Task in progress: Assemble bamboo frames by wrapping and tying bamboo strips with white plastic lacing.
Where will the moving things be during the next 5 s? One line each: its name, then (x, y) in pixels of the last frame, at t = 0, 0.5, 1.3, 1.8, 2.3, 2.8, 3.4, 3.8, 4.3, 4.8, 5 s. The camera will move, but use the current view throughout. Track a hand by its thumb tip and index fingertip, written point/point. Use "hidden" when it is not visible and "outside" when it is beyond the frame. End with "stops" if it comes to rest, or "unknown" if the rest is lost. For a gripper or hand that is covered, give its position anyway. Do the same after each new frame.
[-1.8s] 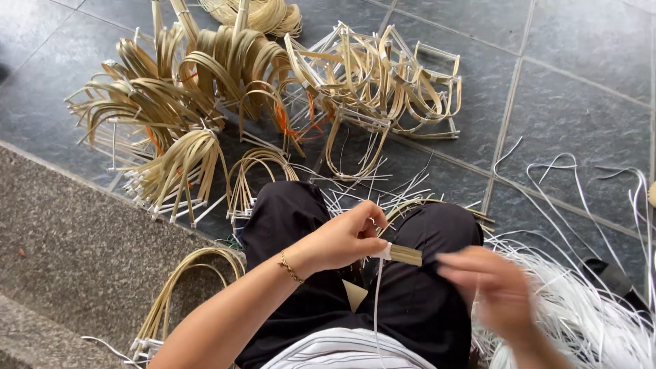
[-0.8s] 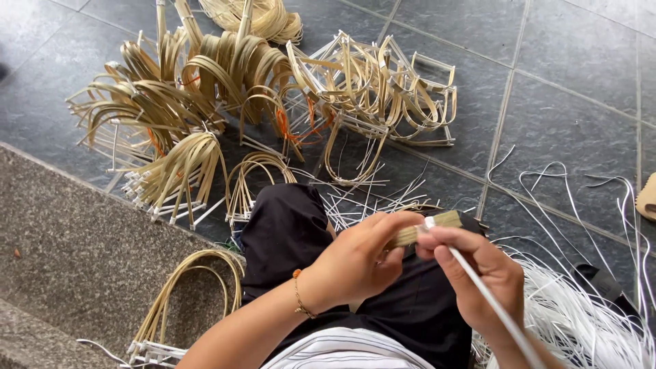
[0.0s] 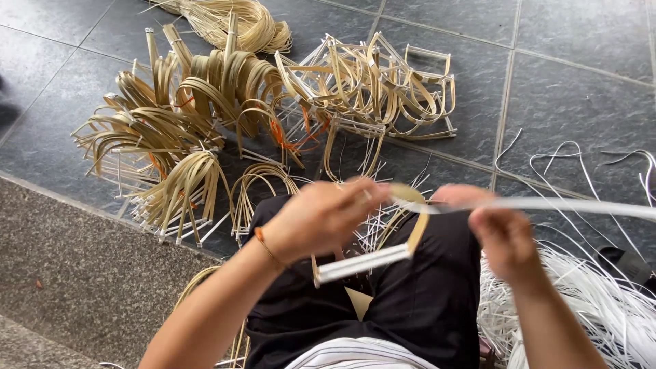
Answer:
U-shaped bamboo frame with white crossbars: (395, 210) (396, 227) (385, 218) (392, 227) (390, 228) (392, 230) (395, 241) (392, 228) (398, 235) (394, 224) (406, 233)
white plastic lacing strip: (523, 204) (349, 160) (393, 196) (389, 263) (378, 245) (385, 261) (426, 239) (425, 236) (392, 241) (392, 273) (392, 271)
left hand: (366, 213)/(384, 194) (355, 237)/(363, 235) (357, 243)/(363, 239) (367, 251)/(373, 246) (368, 250)/(373, 247) (367, 252)/(372, 249) (369, 255)/(375, 253) (365, 247)/(370, 246) (374, 251)/(377, 248) (366, 249)/(372, 247) (380, 255)/(385, 253)
right hand: (478, 214)/(451, 210) (356, 234)/(344, 215) (407, 254)/(399, 242) (376, 264)/(375, 258) (377, 267)/(372, 253) (399, 244)/(403, 240) (473, 226)/(473, 226) (423, 269)/(416, 259) (381, 251)/(382, 246) (440, 248)/(440, 233) (398, 254)/(398, 243)

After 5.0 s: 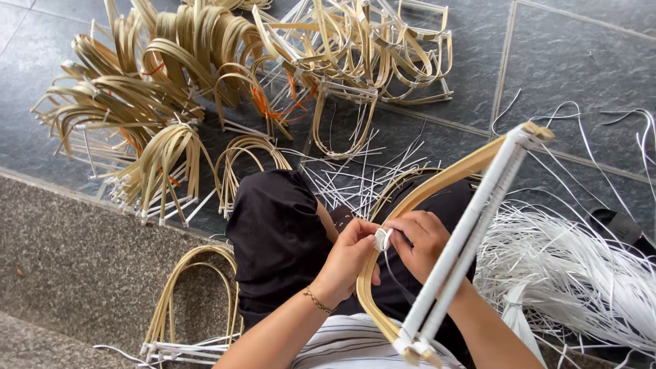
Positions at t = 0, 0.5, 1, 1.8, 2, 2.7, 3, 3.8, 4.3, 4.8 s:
U-shaped bamboo frame with white crossbars: (400, 210) (404, 218) (394, 227) (354, 258) (354, 253) (343, 217) (334, 210) (337, 220) (273, 154) (320, 179)
white plastic lacing strip: (386, 251) (392, 239) (425, 242) (402, 244) (407, 249) (421, 203) (395, 200) (414, 214) hidden hidden
green-handled scissors: hidden hidden hidden hidden hidden (470, 367) (466, 360) (427, 281) (472, 360) (453, 367)
left hand: (373, 235)/(379, 232) (378, 233)/(381, 232) (378, 232)/(381, 227) (376, 234)/(385, 257) (376, 233)/(382, 268) (357, 220)/(380, 233) (356, 230)/(371, 230) (347, 223)/(372, 237) (296, 214)/(293, 186) (293, 220)/(278, 223)
right hand: (392, 234)/(391, 222) (398, 226)/(403, 220) (403, 231)/(411, 222) (399, 242)/(408, 260) (407, 238)/(423, 266) outside/(480, 360) outside/(481, 361) (421, 302)/(439, 268) (462, 348)/(490, 335) (467, 336)/(488, 340)

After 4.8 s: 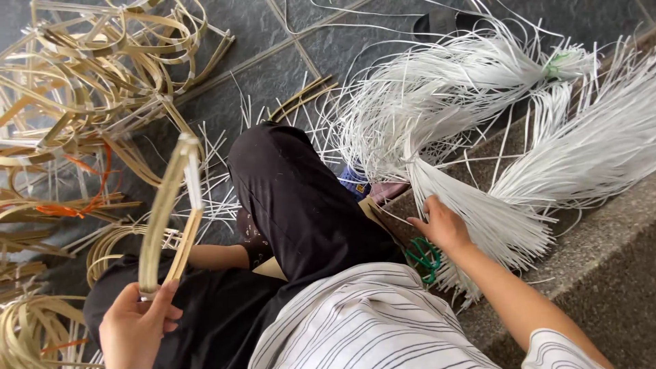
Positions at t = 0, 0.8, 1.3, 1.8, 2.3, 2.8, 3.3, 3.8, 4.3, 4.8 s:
U-shaped bamboo frame with white crossbars: (169, 225) (185, 240) (180, 291) (181, 265) (202, 253) (193, 263) (182, 269) (200, 261) (202, 256) (200, 268)
white plastic lacing strip: hidden (406, 160) (218, 200) (205, 132) (208, 166) (214, 233) (204, 247) (210, 260) (191, 276) (197, 212)
left hand: (172, 283)/(168, 294) (202, 266)/(172, 247) (164, 279)/(168, 297) (142, 258)/(141, 249) (179, 262)/(188, 271) (199, 279)/(188, 263) (190, 278)/(176, 257) (198, 283)/(182, 260) (196, 274)/(190, 259) (203, 290)/(187, 270)
right hand: (411, 222)/(427, 211) (405, 159)/(407, 156) (271, 144)/(271, 135) (351, 35)/(352, 52) (212, 192)/(207, 189) (216, 265)/(200, 276) (196, 284)/(186, 280) (214, 248)/(226, 244) (206, 300)/(193, 305) (185, 230)/(205, 242)

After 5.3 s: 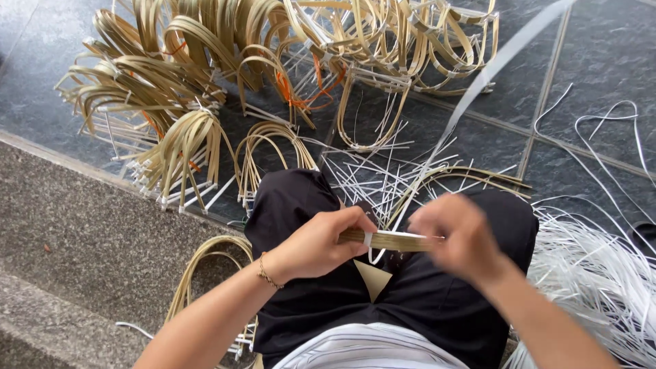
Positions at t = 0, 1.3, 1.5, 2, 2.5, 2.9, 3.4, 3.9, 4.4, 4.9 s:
U-shaped bamboo frame with white crossbars: (384, 241) (383, 235) (383, 238) (393, 244) (388, 218) (329, 197) (381, 219) (389, 221) (383, 196) (420, 215)
white plastic lacing strip: (451, 128) (371, 243) (383, 289) (423, 213) (364, 205) (498, 212) (481, 222) (509, 210) (500, 228) (493, 215)
left hand: (366, 247)/(371, 232) (368, 244)/(372, 228) (368, 246)/(371, 229) (370, 255)/(385, 229) (345, 199)/(359, 208) (311, 219)/(323, 223) (356, 234)/(369, 243) (361, 233)/(372, 241) (363, 228)/(374, 231) (371, 228)/(378, 237)
right hand: (420, 222)/(421, 221) (379, 259)/(376, 255) (372, 274)/(371, 270) (378, 206)/(377, 216) (388, 206)/(374, 188) outside/(636, 247) (398, 211)/(399, 199) (377, 234)/(376, 219) (379, 257)/(373, 244) (383, 264)/(373, 258)

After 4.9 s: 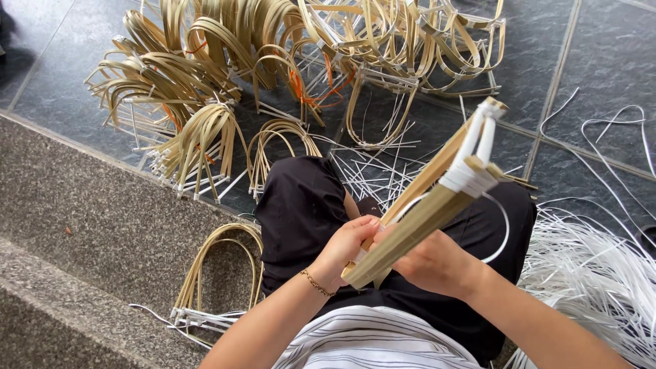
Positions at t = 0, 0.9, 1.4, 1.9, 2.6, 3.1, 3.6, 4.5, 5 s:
U-shaped bamboo frame with white crossbars: (425, 210) (263, 92) (318, 166) (336, 190) (357, 198) (353, 195) (361, 181) (372, 164) (375, 223)
white plastic lacing strip: (497, 207) (443, 263) (418, 288) (394, 307) (399, 301) (423, 305) (425, 251) (443, 182) (456, 132)
green-handled scissors: hidden hidden hidden (531, 321) (458, 313) hidden hidden hidden hidden
left hand: (377, 222)/(384, 230) (280, 128)/(291, 127) (346, 172)/(364, 172) (378, 217)/(396, 202) (404, 241)/(420, 218) (402, 230)/(405, 206) (408, 215)/(407, 194) (326, 184)/(323, 165) (346, 230)/(345, 209)

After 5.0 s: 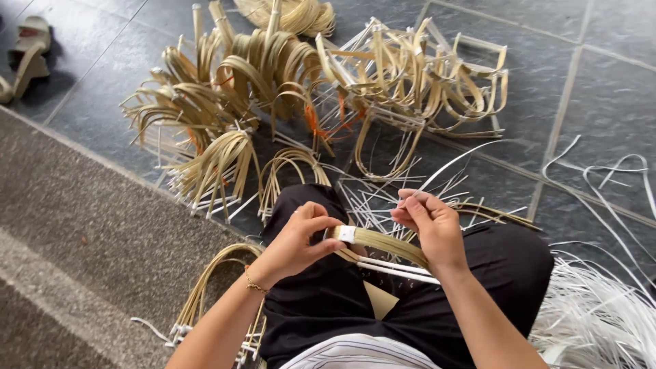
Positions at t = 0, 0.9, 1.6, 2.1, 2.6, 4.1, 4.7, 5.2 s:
U-shaped bamboo frame with white crossbars: (374, 243) (377, 249) (374, 248) (375, 251) (386, 264) (393, 266) (384, 249) (395, 262)
white plastic lacing strip: (451, 163) (447, 332) (438, 336) (432, 309) (375, 183) (427, 254) (362, 292) (398, 205)
left hand: (346, 248)/(347, 228) (373, 264)/(376, 241) (370, 260)/(374, 237) (368, 259)/(376, 240) (369, 275)/(374, 250) (372, 280)/(378, 250) (371, 257)/(378, 243) (378, 275)/(385, 250)
right hand: (415, 196)/(405, 191) (378, 271)/(378, 271) (374, 271)/(374, 269) (376, 272)/(380, 266) (370, 240)/(377, 248) (381, 209)/(381, 234) (385, 265)/(384, 263) (390, 215)/(387, 230)

